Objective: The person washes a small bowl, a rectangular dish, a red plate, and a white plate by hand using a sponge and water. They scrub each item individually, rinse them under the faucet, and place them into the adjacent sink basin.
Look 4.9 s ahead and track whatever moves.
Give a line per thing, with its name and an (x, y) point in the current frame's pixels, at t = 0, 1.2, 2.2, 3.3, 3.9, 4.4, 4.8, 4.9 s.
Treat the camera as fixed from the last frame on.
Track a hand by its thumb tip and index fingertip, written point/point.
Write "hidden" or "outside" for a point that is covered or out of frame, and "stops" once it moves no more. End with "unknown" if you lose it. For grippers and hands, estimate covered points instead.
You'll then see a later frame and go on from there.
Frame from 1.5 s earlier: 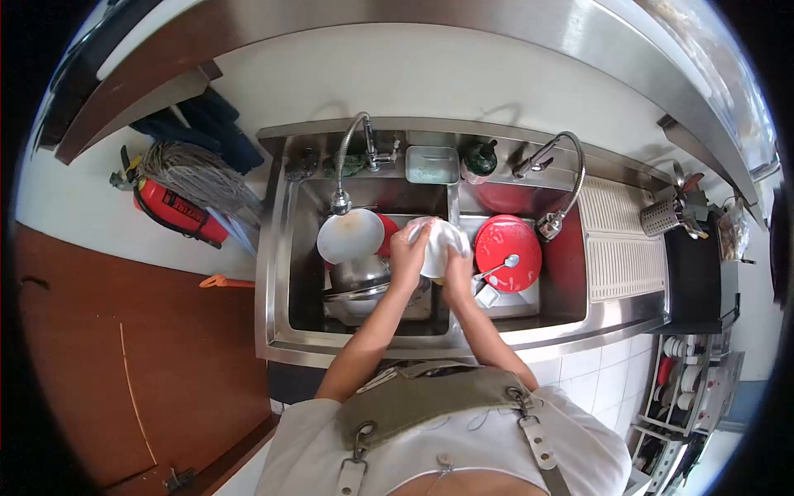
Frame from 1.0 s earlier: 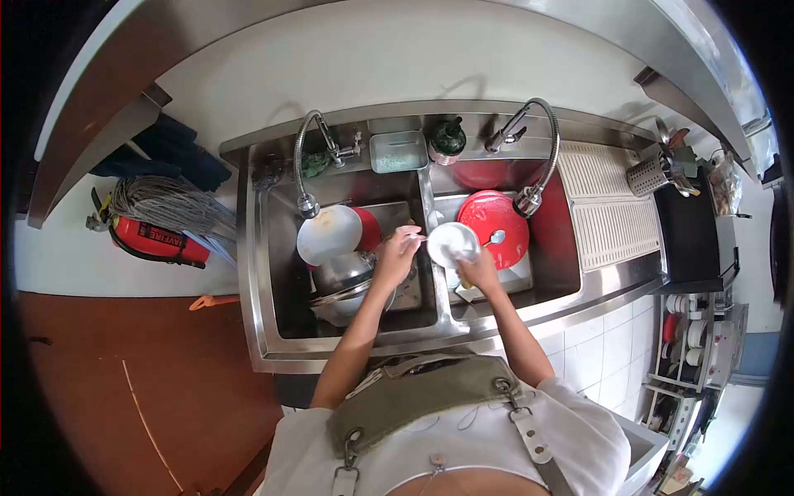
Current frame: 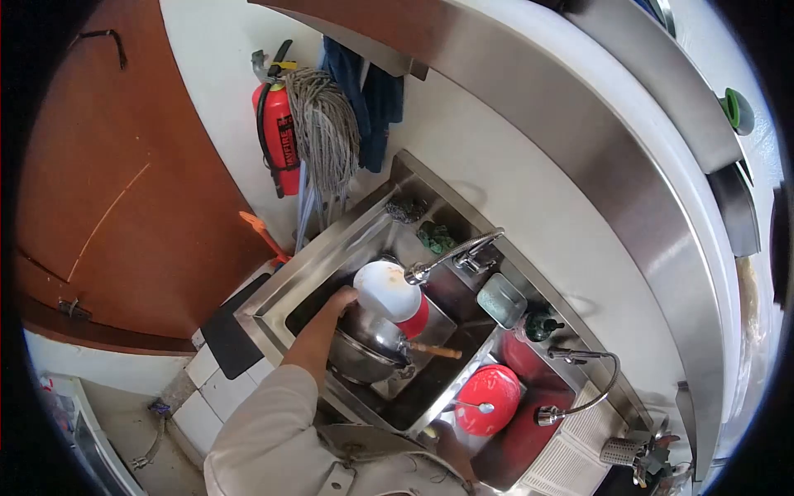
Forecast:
yellow sponge: hidden (470, 297) (409, 287) (410, 291) (418, 302) (437, 314) stops
left hand: (362, 293)/(360, 299) (370, 291)/(375, 288) (361, 294)/(354, 280) (363, 287)/(355, 285) (409, 293)/(396, 273) (409, 325)/(404, 317) (406, 315)/(401, 315) (396, 312)/(391, 311)
right hand: (439, 424)/(434, 426) (482, 273)/(477, 268) (414, 256)/(415, 253) (413, 258)/(416, 256) (421, 270)/(423, 266) (440, 292)/(446, 285) (436, 286)/(441, 284) (436, 285)/(440, 283)

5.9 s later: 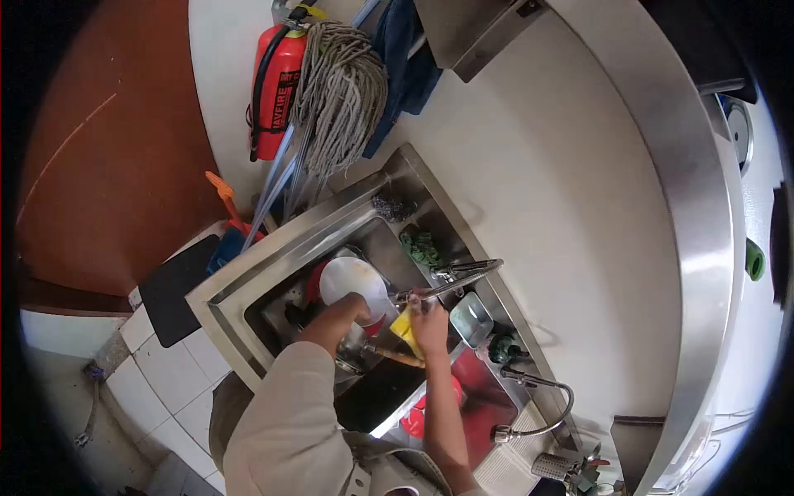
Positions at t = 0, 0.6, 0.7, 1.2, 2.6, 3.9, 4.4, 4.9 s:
large white plate: (354, 289) (356, 290) (357, 290) (353, 289) (354, 290) (354, 290) (363, 289) (370, 296)
yellow sponge: (406, 329) (395, 299) (395, 299) (407, 321) (408, 330) (397, 314) (407, 328) (401, 322)
flexible gooseneck faucet: (454, 283) (451, 265) (452, 265) (458, 277) (457, 282) (449, 269) (457, 282) (455, 276)
left hand: (370, 321)/(365, 318) (341, 289)/(335, 282) (343, 293)/(336, 285) (348, 311)/(342, 308) (361, 323)/(358, 324) (327, 289)/(325, 282) (343, 283)/(346, 285) (354, 289)/(359, 287)
right hand: (412, 299)/(419, 298) (406, 267)/(418, 272) (407, 267)/(418, 273) (416, 291)/(426, 286) (416, 301)/(421, 294) (402, 279)/(402, 273) (415, 298)/(421, 294) (411, 290)/(413, 285)

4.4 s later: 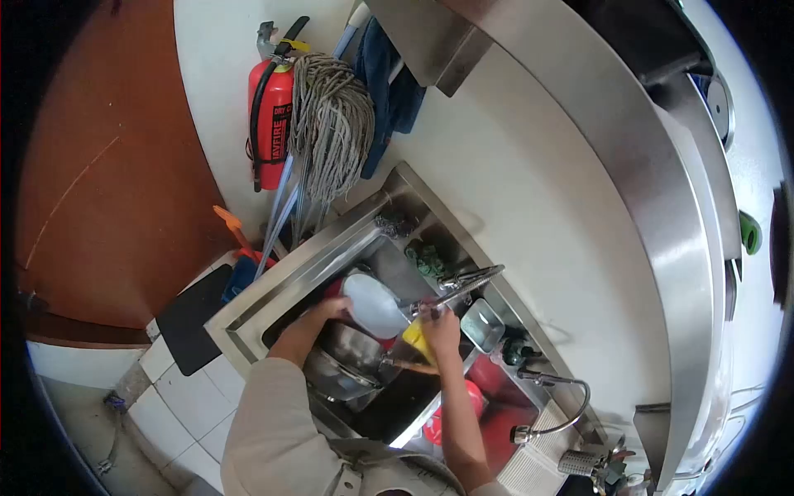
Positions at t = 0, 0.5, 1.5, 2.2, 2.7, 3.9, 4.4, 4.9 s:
large white plate: (375, 305) (381, 311) (400, 408) (433, 414) (430, 400) (428, 394) (421, 416) (426, 425)
yellow sponge: (418, 339) (412, 334) (398, 392) (417, 396) (439, 424) (419, 433) (457, 393) (427, 406)
left hand: (355, 301)/(359, 303) (365, 306)/(370, 304) (363, 420)/(376, 411) (388, 426)/(399, 414) (383, 410)/(395, 403) (383, 419)/(394, 397) (377, 429)/(390, 418) (386, 436)/(399, 417)
right hand: (423, 310)/(429, 306) (418, 302)/(420, 297) (403, 400)/(419, 390) (416, 406)/(427, 394) (435, 437)/(444, 427) (428, 450)/(429, 436) (447, 414)/(453, 405) (421, 423)/(445, 406)

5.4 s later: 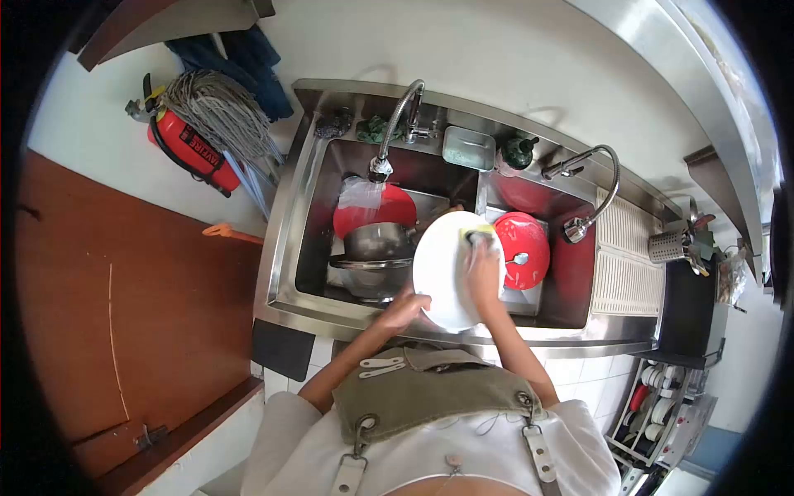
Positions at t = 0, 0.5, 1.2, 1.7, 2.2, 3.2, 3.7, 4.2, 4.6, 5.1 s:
large white plate: (459, 270) (471, 264) (450, 230) (477, 185) (482, 223) (527, 261) (522, 261) (515, 260) (517, 262) (522, 257)
yellow sponge: (476, 234) (457, 229) (526, 242) hidden hidden (517, 293) (503, 285) (493, 285) (491, 305) (508, 291)
left hand: (429, 302)/(434, 276) (429, 294)/(439, 276) (412, 237)/(410, 232) (446, 220)/(441, 209) (457, 234)/(455, 224) (371, 239)/(371, 227) (326, 246)/(326, 236) (340, 245)/(340, 234) (343, 218)/(347, 210) (365, 202)/(378, 184)
right hand: (466, 253)/(472, 240) (461, 256)/(466, 239) (500, 251)/(518, 229) (505, 232)/(511, 222) (518, 227)/(500, 214) (527, 287)/(521, 286) (516, 279)/(510, 279) (510, 277)/(502, 280) (487, 290)/(490, 296) (511, 280)/(520, 279)

